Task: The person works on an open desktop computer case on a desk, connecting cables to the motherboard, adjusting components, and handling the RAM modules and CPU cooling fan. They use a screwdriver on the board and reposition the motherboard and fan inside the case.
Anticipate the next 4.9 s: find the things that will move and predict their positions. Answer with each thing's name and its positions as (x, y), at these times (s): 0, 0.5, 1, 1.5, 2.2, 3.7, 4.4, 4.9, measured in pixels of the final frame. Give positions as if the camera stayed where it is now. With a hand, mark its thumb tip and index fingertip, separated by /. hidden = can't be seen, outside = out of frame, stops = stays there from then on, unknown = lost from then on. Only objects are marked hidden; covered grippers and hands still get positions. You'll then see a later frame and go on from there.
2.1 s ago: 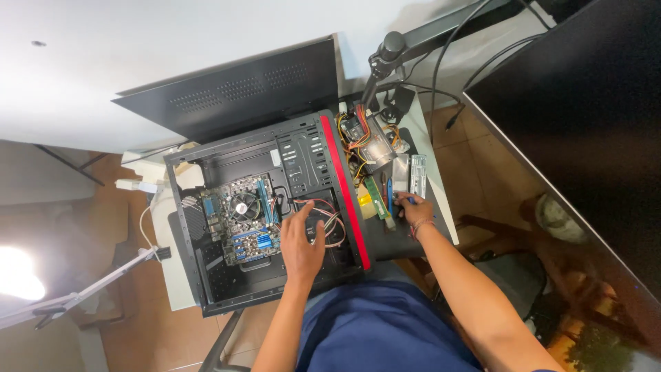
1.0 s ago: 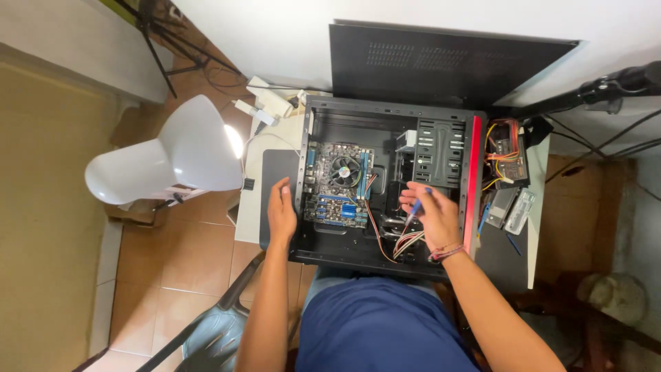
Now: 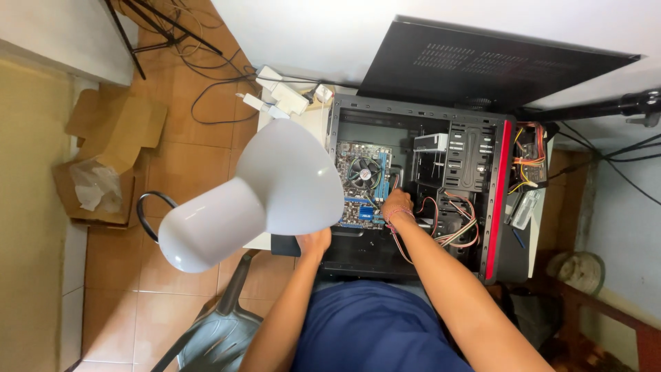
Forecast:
blue-handled screwdriver: (406, 200) (434, 204) (510, 230) (487, 230) (483, 218) (335, 223) stops
left hand: (324, 213)/(316, 201) (322, 205)/(317, 200) (327, 201)/(323, 192) (329, 203)/(325, 193) (324, 208)/(317, 196) (318, 260)/(310, 235) stops
right hand: (384, 207)/(395, 198) (423, 209)/(427, 201) (491, 225)/(513, 207) (478, 229)/(486, 220) (473, 220)/(487, 209) (331, 226)/(331, 219) stops

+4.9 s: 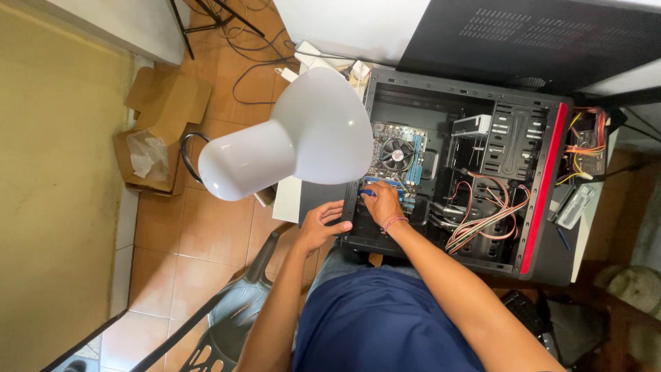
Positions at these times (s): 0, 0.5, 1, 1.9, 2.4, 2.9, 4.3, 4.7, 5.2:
blue-handled screwdriver: (367, 192) (365, 195) hidden hidden outside hidden hidden hidden hidden
left hand: (350, 226)/(344, 202) (355, 225)/(347, 198) (376, 192)/(371, 189) (379, 186)/(373, 178) (379, 184)/(373, 186) stops

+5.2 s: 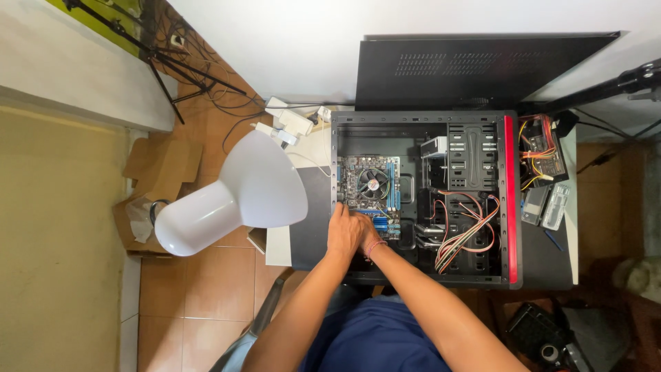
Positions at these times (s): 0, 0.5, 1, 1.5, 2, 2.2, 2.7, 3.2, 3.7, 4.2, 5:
left hand: (355, 226)/(349, 227) (354, 225)/(349, 225) (354, 226)/(348, 225) (352, 224)/(346, 219) (352, 223)/(347, 216) (352, 224)/(346, 218) (355, 222)/(348, 217) (345, 232)/(342, 230) (293, 252)/(297, 254) (284, 258)/(291, 258) (289, 263)/(295, 265)

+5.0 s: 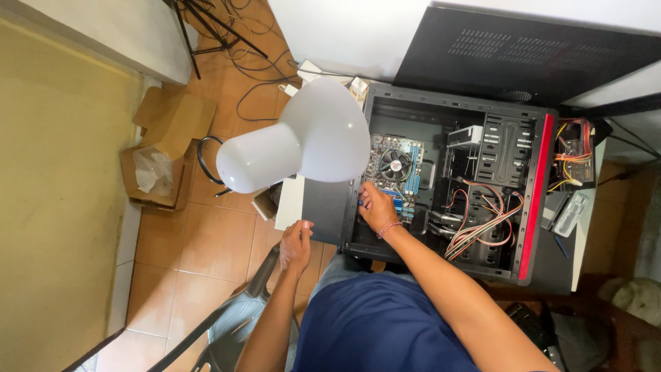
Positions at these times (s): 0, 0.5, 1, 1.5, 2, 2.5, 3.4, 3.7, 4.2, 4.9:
left hand: (305, 223)/(310, 226) (338, 212)/(337, 208) (372, 207)/(366, 205) (371, 206)/(365, 203) (370, 205)/(365, 202) (372, 203)/(366, 201) (372, 202)/(366, 197) (372, 201)/(365, 200) (372, 204)/(365, 201) (339, 192)/(337, 189)
right hand: (362, 204)/(361, 195) (359, 211)/(359, 203) (359, 200)/(361, 182) (363, 199)/(363, 185) (363, 204)/(364, 199) (361, 204)/(361, 195) (363, 199)/(362, 192) (366, 198)/(364, 195) (365, 201)/(365, 198) (364, 206)/(358, 198)

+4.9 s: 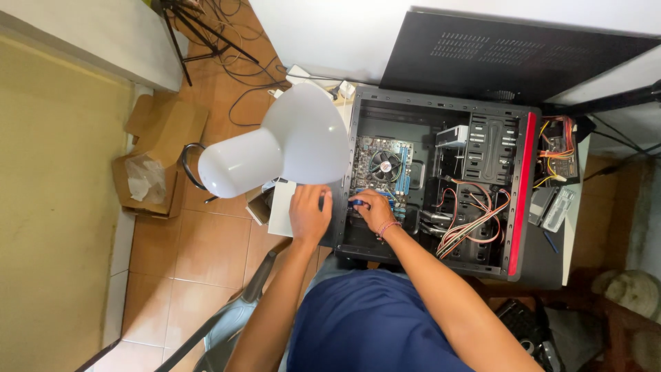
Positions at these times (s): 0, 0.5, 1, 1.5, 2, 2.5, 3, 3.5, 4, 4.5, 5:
blue-handled screwdriver: (357, 203) (366, 193) hidden hidden hidden hidden (431, 193) (490, 218) (624, 244) (565, 232) (558, 221)
left hand: (329, 194)/(327, 191) (303, 228)/(301, 225) (300, 247)/(298, 241) (304, 254)/(302, 248) (307, 252)/(306, 247) (307, 235)/(308, 234) (369, 201)/(370, 194) (483, 223)/(490, 213) (516, 232)/(521, 222) (527, 233)/(526, 223) (461, 217)/(460, 212)
right hand: (356, 207)/(350, 199) (358, 195)/(359, 192) (352, 201)/(351, 199) (356, 200)/(354, 196) (351, 197)/(348, 188) (359, 200)/(355, 190) (422, 195)/(422, 188) (482, 216)/(480, 203) (607, 232)/(605, 226) (556, 223)/(555, 225) (564, 214)/(559, 212)

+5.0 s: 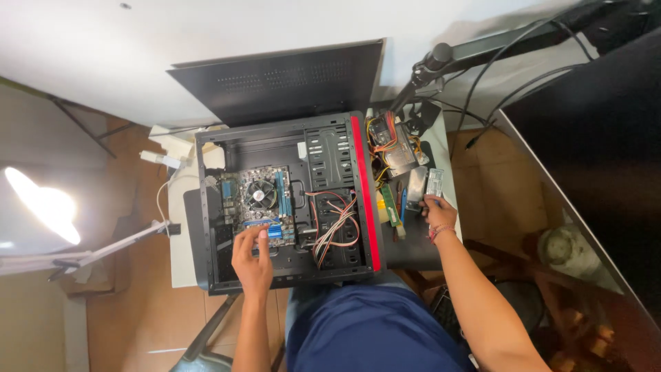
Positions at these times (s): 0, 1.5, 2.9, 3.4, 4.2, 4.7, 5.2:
blue-handled screwdriver: (426, 206) (305, 201) (419, 190) (407, 191) (407, 191) hidden hidden
motherboard with CPU fan: (258, 209) (258, 209) (258, 209) (258, 209) (265, 202) stops
left hand: (263, 232)/(265, 227) (201, 208)/(199, 205) (214, 206)/(210, 206) (215, 207)/(213, 209) (208, 206)/(209, 204) stops
right hand: (427, 197)/(425, 197) (301, 202)/(305, 196) (418, 195)/(425, 192) (414, 189)/(417, 187) (266, 198)/(299, 187) (256, 197)/(296, 186) (263, 196)/(295, 185)

